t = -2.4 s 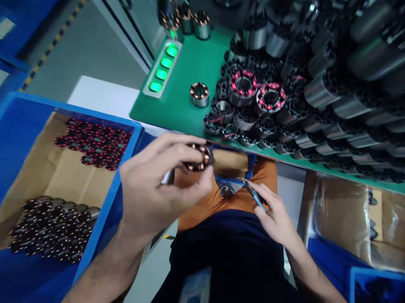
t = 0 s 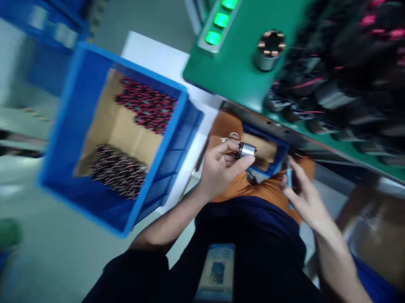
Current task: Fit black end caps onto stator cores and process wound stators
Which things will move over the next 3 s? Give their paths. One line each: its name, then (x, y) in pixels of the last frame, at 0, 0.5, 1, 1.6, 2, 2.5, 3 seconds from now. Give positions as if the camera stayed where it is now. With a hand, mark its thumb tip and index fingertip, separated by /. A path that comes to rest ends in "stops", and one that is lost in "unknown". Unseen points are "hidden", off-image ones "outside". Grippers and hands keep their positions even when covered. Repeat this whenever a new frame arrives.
copper-wound stator: (246, 151) (137, 172) hidden hidden hidden hidden hidden
copper-wound stator: (270, 49) (270, 49) (270, 49) (266, 52) (251, 116) (280, 173) (286, 175)
blue-handled wire cutters: (289, 177) (283, 177) (278, 178) (288, 193) (294, 196) (303, 200) (310, 203)
left hand: (258, 161)/(240, 158) (143, 170)/(140, 169) (141, 176)/(138, 176) (272, 65)/(274, 50) (264, 130)/(258, 121) (297, 186)/(286, 184) (304, 190)/(288, 185)

